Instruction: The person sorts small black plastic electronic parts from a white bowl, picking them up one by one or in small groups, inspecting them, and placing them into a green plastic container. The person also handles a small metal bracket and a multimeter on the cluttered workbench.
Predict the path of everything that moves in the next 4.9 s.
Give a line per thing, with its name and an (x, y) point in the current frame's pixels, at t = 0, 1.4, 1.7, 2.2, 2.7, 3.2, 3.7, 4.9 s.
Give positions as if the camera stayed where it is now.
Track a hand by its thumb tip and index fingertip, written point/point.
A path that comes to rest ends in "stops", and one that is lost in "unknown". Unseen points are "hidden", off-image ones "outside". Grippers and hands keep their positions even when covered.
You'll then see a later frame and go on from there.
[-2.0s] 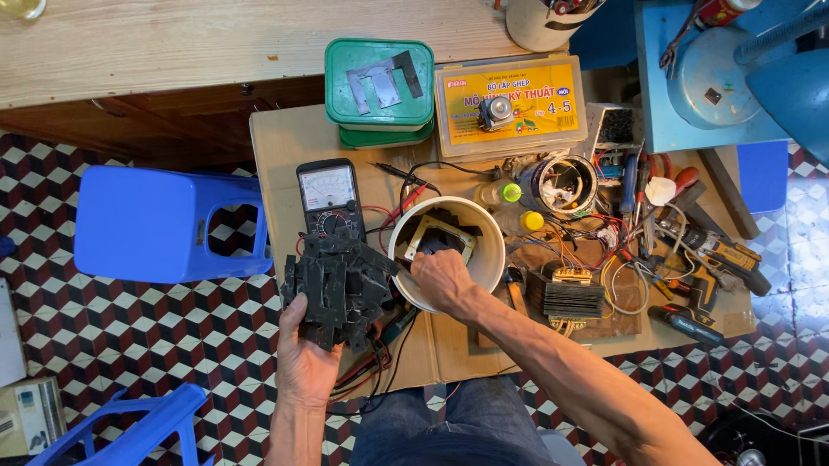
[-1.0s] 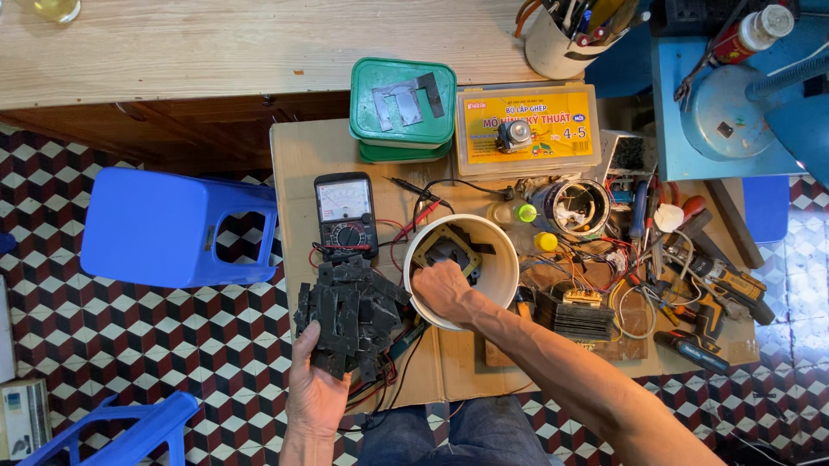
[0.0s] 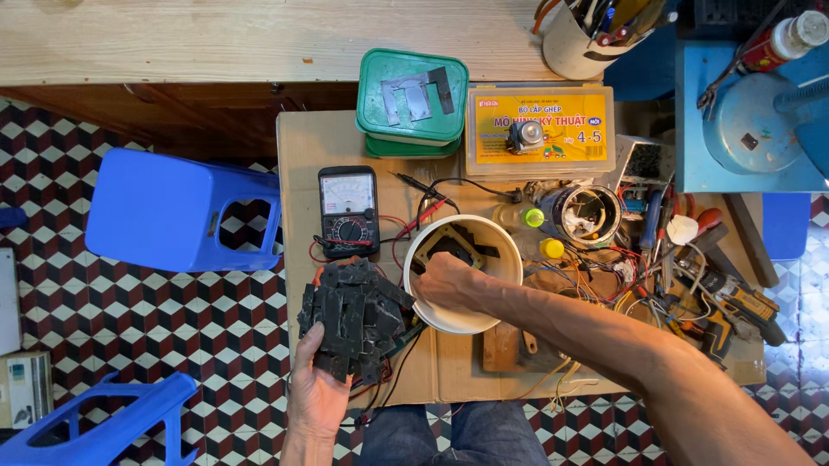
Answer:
stack of black lamination plates: (352, 317) (346, 313) (346, 313) (363, 301) (345, 307) (340, 305) (337, 311) (344, 305)
gray E-shaped metal plate: hidden (424, 293) (436, 290) (469, 186) (418, 105) stops
brass-colored rectangular metal frame: (448, 249) (448, 249) (448, 249) (448, 249) (448, 249) (450, 260) (463, 274) (445, 266)
left hand: (318, 328)/(330, 310) (312, 332)/(319, 314) (312, 330)/(319, 310) (324, 310)/(340, 292) (308, 323)/(319, 304) (302, 319)/(314, 301) (298, 323)/(311, 306) (308, 319)/(320, 301)
right hand: (440, 289)/(442, 285) (436, 302)/(432, 290) (456, 286)/(458, 287) (510, 189)/(494, 176) (475, 204)/(468, 192) (443, 290)/(452, 281) (477, 287)/(474, 284) (451, 294)/(457, 293)

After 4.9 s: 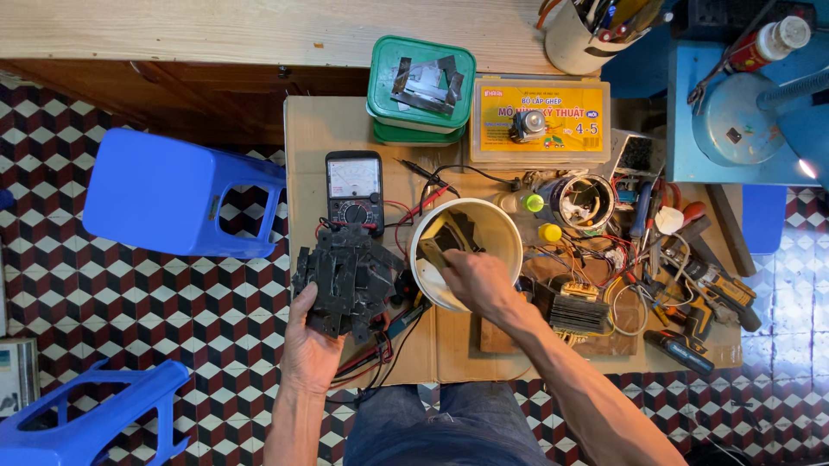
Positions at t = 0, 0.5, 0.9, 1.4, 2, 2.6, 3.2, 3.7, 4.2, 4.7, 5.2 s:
stack of black lamination plates: (346, 278) (343, 286) (346, 287) (354, 287) (404, 273) (425, 268) (415, 268) (382, 272) (410, 252) (409, 248) (416, 243)
shiny metal bracket: hidden hidden hidden hidden hidden (437, 275) (439, 270) (399, 271) (436, 262) (445, 263) (479, 276)
left hand: (311, 290)/(321, 275) (312, 298)/(320, 285) (311, 300)/(322, 284) (320, 299)/(332, 283) (375, 280)/(381, 262) (412, 294)/(411, 264) (413, 306)/(416, 273) (375, 292)/(374, 267) (403, 271)/(403, 254) (402, 265)/(401, 247) (406, 249)/(411, 231)
right hand: (448, 272)/(454, 273) (475, 250)/(463, 247) (464, 261)/(466, 260) (451, 251)/(455, 257) (476, 264)/(469, 280) (469, 280)/(459, 286) (488, 278)/(469, 279) (493, 253)/(495, 255) (479, 271)/(478, 270) (468, 269)/(464, 274) (507, 280)/(511, 288)

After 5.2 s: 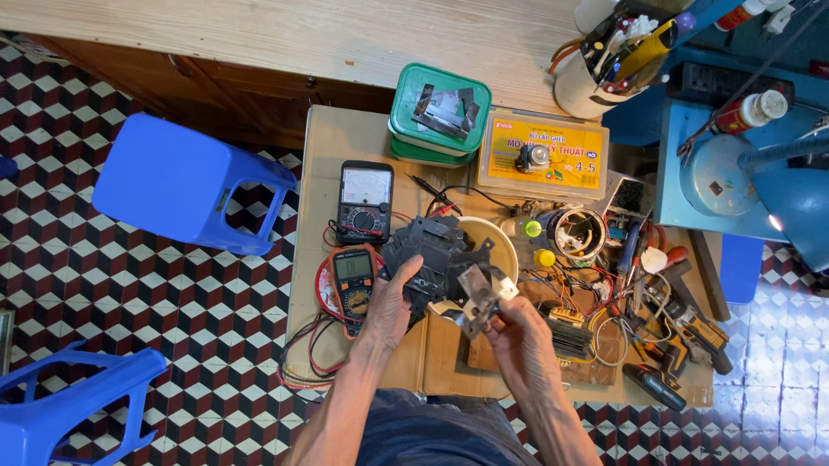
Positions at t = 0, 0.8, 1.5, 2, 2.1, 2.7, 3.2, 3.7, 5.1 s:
stack of black lamination plates: (427, 259) (407, 284) (421, 286) (406, 278) (406, 277) (383, 274) (377, 274) (403, 275) (439, 289)
shiny metal bracket: (483, 295) (454, 108) (444, 120) stops
small bunch of black lamination strips: hidden hidden (467, 295) (493, 290) (492, 289) (470, 280) (459, 281) (449, 268) (449, 268)
left hand: (418, 263)/(423, 248) (389, 289)/(390, 276) (404, 280)/(409, 276) (395, 275)/(394, 264) (394, 275)/(393, 265) (366, 273)/(364, 255) (360, 273)/(356, 257) (391, 275)/(387, 257) (409, 276)/(417, 268)
right hand: (508, 303)/(511, 311) (441, 130)/(440, 123) (493, 292)/(490, 293) (535, 292)/(534, 288) (536, 292)/(535, 288) (503, 281)/(503, 281) (489, 273)/(480, 270) (527, 288)/(518, 287) (517, 308)/(495, 302)

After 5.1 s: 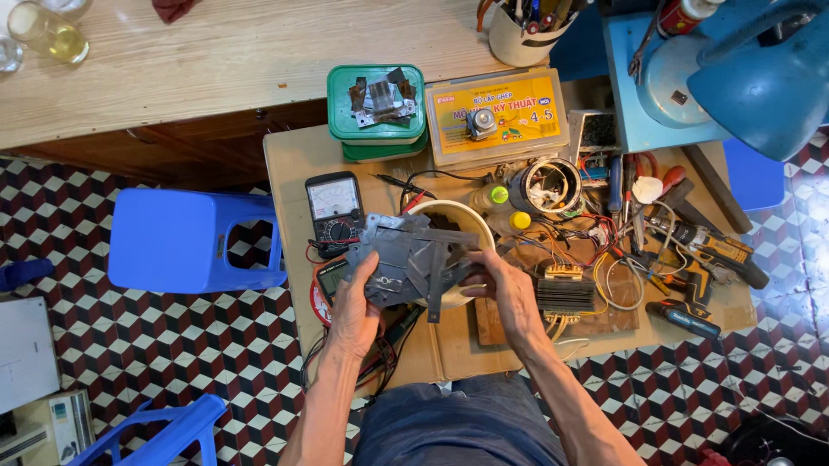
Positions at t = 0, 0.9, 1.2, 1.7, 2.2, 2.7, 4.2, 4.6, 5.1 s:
stack of black lamination plates: (407, 263) (332, 274) (371, 262) (392, 256) (390, 273) (324, 303) (344, 313) stops
small bunch of black lamination strips: (432, 239) (432, 239) (432, 239) (432, 239) (432, 239) (432, 239) (449, 245) (430, 255) (426, 255)
dark E-shaped lamination plates: hidden hidden (462, 239) (514, 220) (441, 195) (387, 96) stops
left hand: (371, 259)/(380, 249) (309, 282)/(314, 265) (354, 263)/(362, 253) (367, 260)/(378, 251) (382, 274)/(389, 256) (313, 311)/(315, 292) (331, 317)/(334, 304) stops
right hand: (488, 260)/(470, 260) (458, 234)/(462, 233) (490, 243)/(478, 250) (547, 231)/(538, 230) (456, 192)/(443, 186) (405, 112)/(412, 80) (456, 226)/(455, 216) (449, 244)/(444, 231) (448, 245)/(444, 240)

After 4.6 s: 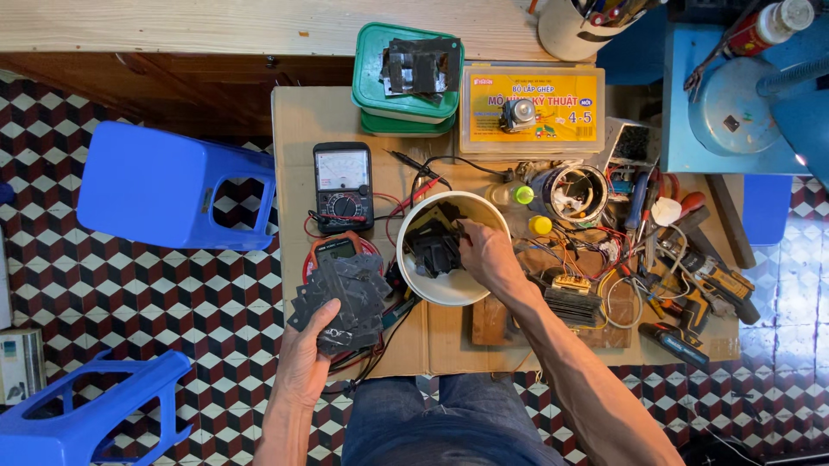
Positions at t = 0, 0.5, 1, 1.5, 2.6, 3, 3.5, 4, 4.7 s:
stack of black lamination plates: (341, 303) (343, 304) (337, 312) (334, 312) (342, 302) (336, 304) (336, 312) (341, 310) (329, 322)
brass-colored rectangular metal frame: hidden hidden hidden hidden hidden hidden (417, 239) (423, 245) (436, 253)
left hand: (333, 307)/(330, 287) (334, 310)/(329, 289) (327, 314)/(329, 302) (325, 316)/(325, 304) (332, 304)/(325, 287) (326, 308)/(325, 294) (327, 315)/(326, 302) (332, 314)/(326, 290) (319, 324)/(321, 309)
right hand: (463, 239)/(459, 224) (458, 238)/(454, 232) (445, 238)/(430, 228) (437, 232)/(437, 230) (439, 267)/(440, 267) (406, 254)/(410, 250) (414, 240)/(419, 235) (432, 277)/(429, 263) (445, 259)/(455, 271)

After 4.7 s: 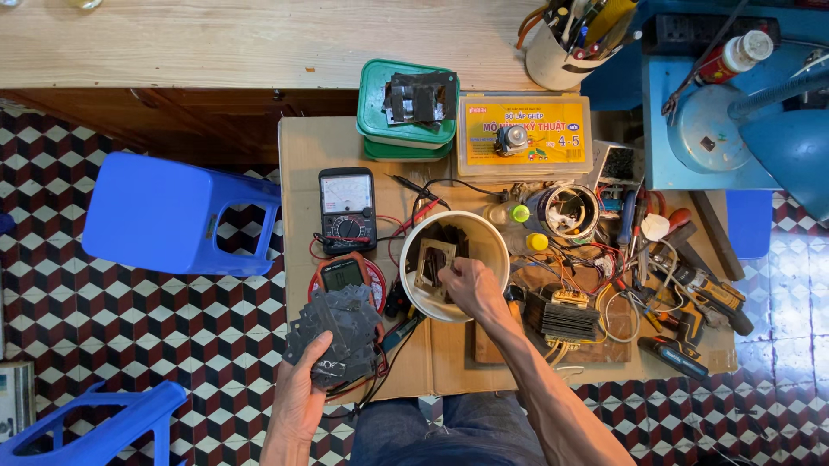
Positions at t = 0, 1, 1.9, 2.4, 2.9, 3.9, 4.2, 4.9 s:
stack of black lamination plates: (333, 335) (342, 323) (339, 324) (338, 324) (341, 323) (427, 292) (432, 292) (456, 298)
brass-colored rectangular metal frame: (434, 265) (408, 253) (415, 275) (429, 260) (411, 278) hidden hidden hidden
left hand: (323, 336)/(325, 323) (334, 327)/(334, 312) (333, 327)/(331, 312) (330, 329)/(330, 313) (334, 326)/(333, 309) (427, 290)/(429, 278) (431, 291)/(436, 279) (451, 307)/(461, 275)
right hand: (443, 271)/(453, 282) (404, 273)/(401, 270) (436, 284)/(441, 282) (444, 272)/(452, 274) (429, 293)/(433, 292) (460, 256)/(437, 248) (461, 272)/(467, 261) (510, 279)/(511, 276)

